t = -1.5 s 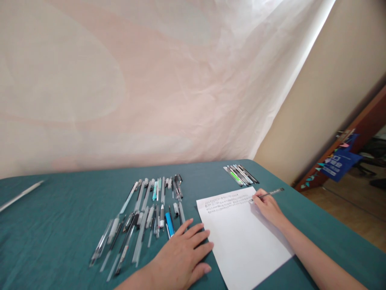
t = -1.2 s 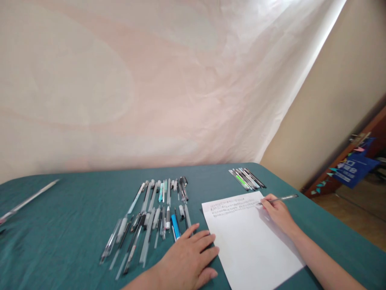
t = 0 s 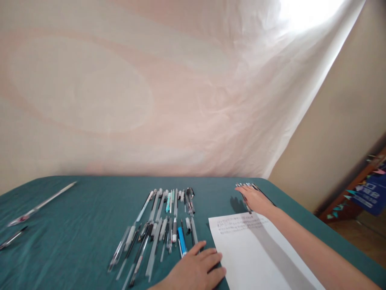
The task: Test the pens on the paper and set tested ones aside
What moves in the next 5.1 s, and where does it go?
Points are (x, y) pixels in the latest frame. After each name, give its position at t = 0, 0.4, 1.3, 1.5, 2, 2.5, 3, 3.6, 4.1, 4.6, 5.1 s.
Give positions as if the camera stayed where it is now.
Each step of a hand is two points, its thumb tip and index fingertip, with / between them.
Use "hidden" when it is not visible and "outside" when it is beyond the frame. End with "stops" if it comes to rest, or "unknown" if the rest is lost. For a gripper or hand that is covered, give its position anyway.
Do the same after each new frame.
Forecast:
clear pen with dark ends: (247, 205) (244, 200) stops
clear pen with black grip: (191, 201) (191, 201) (191, 201) (191, 201) (195, 204) (183, 221) (188, 230) (190, 233) (192, 238) stops
thin black ink refill: hidden hidden hidden hidden hidden hidden hidden hidden (191, 207) (195, 188) (194, 186)
left hand: outside/(228, 274) (220, 280)/(226, 272) (220, 278)/(222, 273) (218, 269)/(220, 263) (200, 229)/(202, 226) (179, 214)/(185, 219) (183, 217)/(189, 223) (187, 219)/(192, 225) (188, 219)/(193, 227) (194, 225)/(199, 232) (195, 227)/(200, 235)
right hand: (247, 196)/(236, 191) (243, 192)/(233, 190) (193, 201)/(195, 199) (194, 204)/(195, 200) (198, 206)/(196, 206) (189, 220)/(190, 225) (193, 207)/(194, 208) (193, 207)/(194, 208) (194, 208)/(196, 211) (196, 193)/(195, 196) (193, 195)/(191, 194)

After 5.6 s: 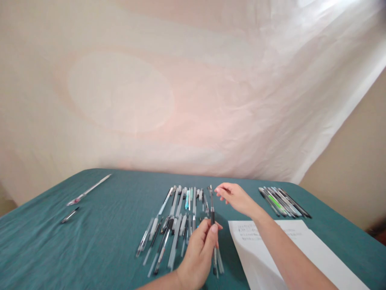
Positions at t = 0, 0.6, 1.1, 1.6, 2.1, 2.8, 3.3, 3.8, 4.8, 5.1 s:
small silver pen tip: hidden hidden hidden (213, 193) (213, 197) (214, 206) (213, 205) (211, 206) stops
right hand: (218, 190)/(215, 195) (213, 201)/(208, 201) (216, 200)/(212, 203) (215, 193)/(212, 191) (215, 198)/(213, 194) (215, 209)/(211, 202) (212, 210)/(207, 203) (212, 209)/(212, 210) (212, 202)/(203, 207) (211, 203)/(204, 208)

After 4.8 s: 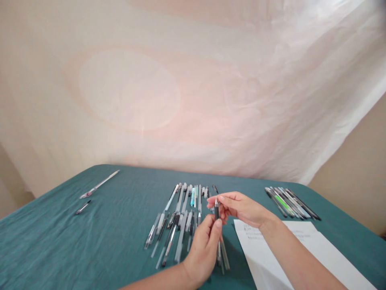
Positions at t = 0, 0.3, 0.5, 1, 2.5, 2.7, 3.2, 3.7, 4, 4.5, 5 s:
clear pen with black grip: (218, 233) (218, 233) (218, 233) (220, 234) (339, 233) (342, 236) (347, 238) (346, 239) (348, 239) (313, 225) (286, 229)
small silver pen tip: (216, 202) (216, 202) (216, 201) (215, 203) (306, 230) (307, 233) (312, 235) (314, 237) (314, 236) hidden hidden
left hand: (220, 221)/(223, 232) (220, 221)/(224, 232) (220, 221)/(223, 232) (222, 223)/(224, 236) outside/(271, 278) unknown
right hand: (219, 199)/(210, 204) (218, 199)/(211, 204) (217, 202)/(212, 205) (215, 204)/(212, 208) (312, 228)/(314, 235) (314, 230)/(318, 239) (320, 233)/(322, 242) (319, 235)/(323, 243) (319, 233)/(322, 242) (290, 214)/(281, 212) (215, 188)/(216, 183)

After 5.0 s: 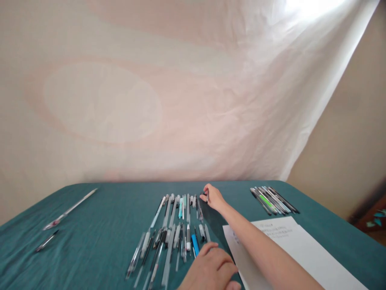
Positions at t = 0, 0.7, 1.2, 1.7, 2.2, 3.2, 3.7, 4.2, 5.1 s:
clear pen with black grip: (269, 230) (228, 244) (236, 225) (234, 229) (237, 231) (221, 218) (241, 198) (260, 201) (263, 204)
small silver pen tip: hidden (212, 211) (210, 223) hidden hidden hidden hidden hidden hidden
clear pen cap with black clip: (204, 193) (205, 227) (203, 226) (208, 229) (210, 231) (200, 220) (229, 186) (251, 191) hidden
left hand: (241, 286)/(241, 274) (205, 231)/(203, 224) (199, 220)/(195, 222) (205, 225)/(206, 227) (207, 227)/(208, 227) (199, 217)/(199, 216) (212, 239)/(215, 223) (218, 261)/(226, 245) (227, 270)/(232, 264)
right hand: (203, 197)/(203, 191) (210, 234)/(209, 230) (232, 213)/(216, 221) (226, 217)/(216, 228) (229, 219)/(215, 231) (234, 220)/(234, 224) (250, 206)/(254, 212) (266, 207)/(270, 210) unknown

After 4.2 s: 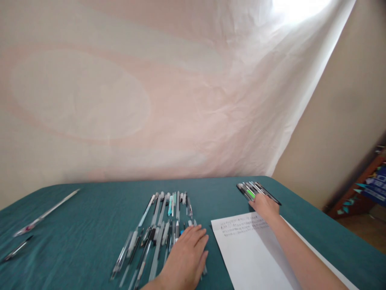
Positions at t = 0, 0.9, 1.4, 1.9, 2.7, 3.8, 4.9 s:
frosted grey pen barrel: (199, 254) (199, 254) (199, 254) (199, 254) (204, 234) (205, 231) (232, 198)
thin pen refill with dark end: hidden hidden hidden hidden hidden (197, 227) (215, 223)
left hand: (204, 255)/(212, 239) (211, 263)/(216, 256) outside/(229, 288) outside outside (199, 220)/(196, 224) (214, 233)/(215, 237)

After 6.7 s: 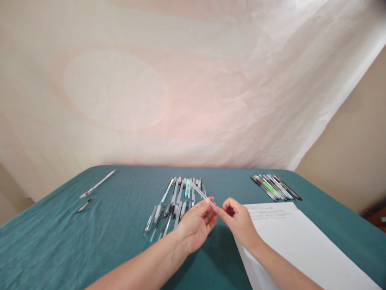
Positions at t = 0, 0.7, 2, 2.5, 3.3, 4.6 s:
frosted grey pen barrel: (201, 194) (190, 185) (197, 199) stops
small grey and black pen tip: hidden (205, 214) (216, 209) stops
left hand: (209, 201)/(211, 199) (198, 192)/(200, 189) (210, 205)/(210, 202) (211, 206)/(211, 204) (211, 205)/(210, 203) (211, 204)/(210, 209)
right hand: (216, 209)/(225, 216) (210, 218)/(203, 213) (217, 211)/(217, 212) (217, 212)/(217, 212) stops

